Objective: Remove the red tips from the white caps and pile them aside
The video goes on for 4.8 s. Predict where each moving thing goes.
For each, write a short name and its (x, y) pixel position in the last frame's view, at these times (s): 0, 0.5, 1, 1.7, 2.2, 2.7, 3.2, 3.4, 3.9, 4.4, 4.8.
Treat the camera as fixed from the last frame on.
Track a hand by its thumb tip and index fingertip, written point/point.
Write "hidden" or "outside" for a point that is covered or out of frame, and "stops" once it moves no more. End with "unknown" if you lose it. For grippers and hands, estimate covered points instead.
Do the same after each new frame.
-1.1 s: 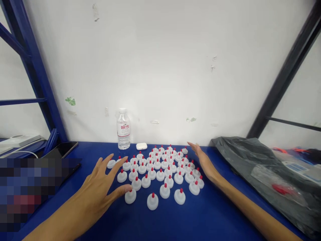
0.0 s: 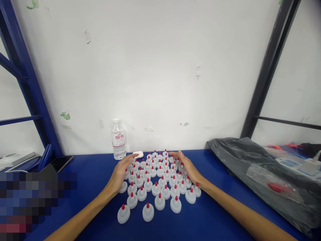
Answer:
white earbud case: (138, 154) (138, 154) (139, 154) (96, 149) (103, 159) (101, 163) stops
white cap with red tip: (160, 202) (160, 202) (160, 202) (160, 202) (160, 202) (160, 202) (157, 209) (158, 212) (156, 215) stops
white cap with red tip: (176, 205) (176, 205) (176, 205) (176, 205) (176, 205) (176, 205) (176, 214) (177, 215) (177, 220) stops
left hand: (132, 157)/(139, 154) (135, 152)/(140, 151) (144, 155)/(143, 151) (102, 151)/(96, 147) (109, 154)/(108, 157) (127, 161)/(133, 154) (135, 163)/(139, 155) (138, 166)/(141, 156) (137, 167)/(141, 157) (126, 161)/(133, 154) (130, 167)/(133, 167)
right hand: (181, 152)/(169, 152) (181, 152)/(170, 153) (181, 152)/(171, 151) (181, 152)/(171, 152) (182, 151)/(169, 153) (180, 153)/(169, 151) (176, 154)/(165, 152) (174, 155)/(163, 155) (175, 157)/(163, 156) (178, 157)/(171, 154) (174, 163)/(169, 159)

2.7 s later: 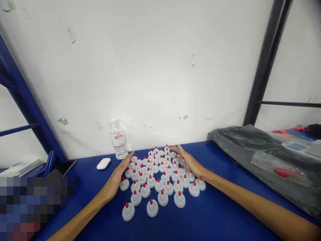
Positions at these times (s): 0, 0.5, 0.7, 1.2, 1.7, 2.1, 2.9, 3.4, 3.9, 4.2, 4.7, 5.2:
white nozzle cap: hidden hidden hidden hidden hidden hidden hidden (173, 165) (179, 153) (175, 155) (164, 187) hidden
small red tip: hidden hidden hidden hidden hidden hidden hidden hidden hidden (180, 154) (170, 182) hidden
white cap with red tip: (163, 198) (161, 204) (162, 207) (161, 210) stops
white cap with red tip: (180, 199) (181, 207) (182, 209) (182, 214) stops
left hand: (128, 160)/(133, 152) (135, 162)/(139, 153) (139, 164)/(142, 154) (138, 165)/(142, 155) (127, 160)/(134, 153) (132, 165)/(136, 165) (133, 166)/(136, 158) (131, 164)/(134, 159) (129, 162)/(134, 160) (127, 163)/(133, 160) (143, 196)/(151, 186) (161, 211)/(159, 209)
right hand: (180, 147)/(170, 146) (176, 149)/(166, 148) (174, 150)/(164, 150) (175, 151)/(164, 152) (179, 151)/(173, 149) (175, 157)/(171, 154) (175, 158)/(170, 156) (173, 159)/(177, 161) (175, 155)/(179, 155) (177, 156)/(177, 155) (164, 187)/(157, 174) (159, 212)/(143, 191)

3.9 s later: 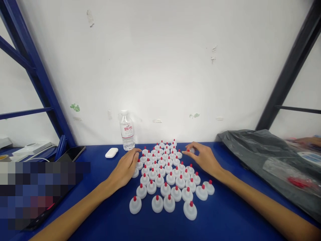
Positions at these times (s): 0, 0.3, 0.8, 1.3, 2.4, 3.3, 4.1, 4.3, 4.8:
white nozzle cap: (191, 150) (188, 151) (185, 180) hidden hidden (191, 158) stops
white nozzle cap: hidden hidden hidden hidden (134, 172) (134, 172) (139, 164) (151, 166) (172, 191)
small red tip: hidden (189, 151) (181, 177) hidden hidden hidden hidden hidden (124, 171)
small red tip: hidden hidden hidden hidden (134, 167) (134, 167) (143, 164) (147, 163) hidden
left hand: (137, 153)/(142, 152) (137, 153)/(143, 151) (155, 187)/(164, 178) (173, 204)/(170, 202) (128, 161)/(127, 166) (129, 165)/(127, 168) (136, 159)/(131, 166) (146, 165)/(144, 167) (161, 192)/(162, 194)
right hand: (184, 151)/(188, 152) (187, 152)/(186, 152) (176, 181)/(170, 168) (170, 204)/(159, 182) (190, 151)/(191, 152) (190, 154)/(191, 157) (194, 146)/(191, 149) (184, 164)/(182, 153) (169, 202)/(166, 183)

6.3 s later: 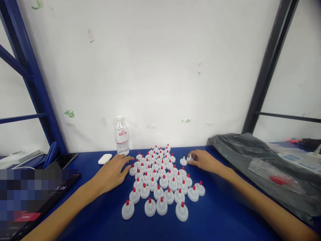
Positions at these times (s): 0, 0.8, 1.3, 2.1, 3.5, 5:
white nozzle cap: (133, 171) (162, 176) (166, 180) (169, 176) (186, 166) hidden
small red tip: (133, 165) (154, 170) hidden hidden hidden hidden
left hand: (130, 165)/(134, 161) (149, 183)/(158, 177) (153, 184)/(161, 179) (148, 176)/(144, 192) (131, 170)/(134, 173) (152, 175)/(147, 190)
right hand: (189, 161)/(189, 159) (171, 191)/(164, 161) (168, 188)/(162, 173) (172, 180)/(168, 168) (182, 156)/(175, 157) (164, 187)/(159, 189)

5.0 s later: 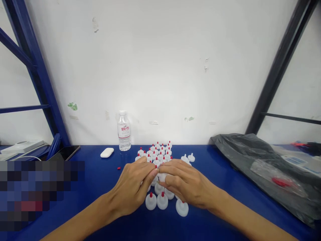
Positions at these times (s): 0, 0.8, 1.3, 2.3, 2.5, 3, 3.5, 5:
white nozzle cap: (162, 176) (166, 176) (182, 151) (186, 150) (186, 151) (185, 154) (185, 154) hidden
left hand: (154, 170)/(148, 184) (166, 183)/(157, 187) (143, 156)/(137, 170) (130, 159)/(132, 160) (130, 160)/(132, 161) (131, 160)/(133, 163) (134, 156)/(132, 162) (156, 176)/(161, 175)
right hand: (166, 182)/(161, 183) (166, 182)/(164, 171) (179, 156)/(176, 149) (187, 148)/(185, 149) (186, 150)/(184, 151) (187, 149)/(183, 149) (186, 149)/(183, 151) (166, 186)/(163, 168)

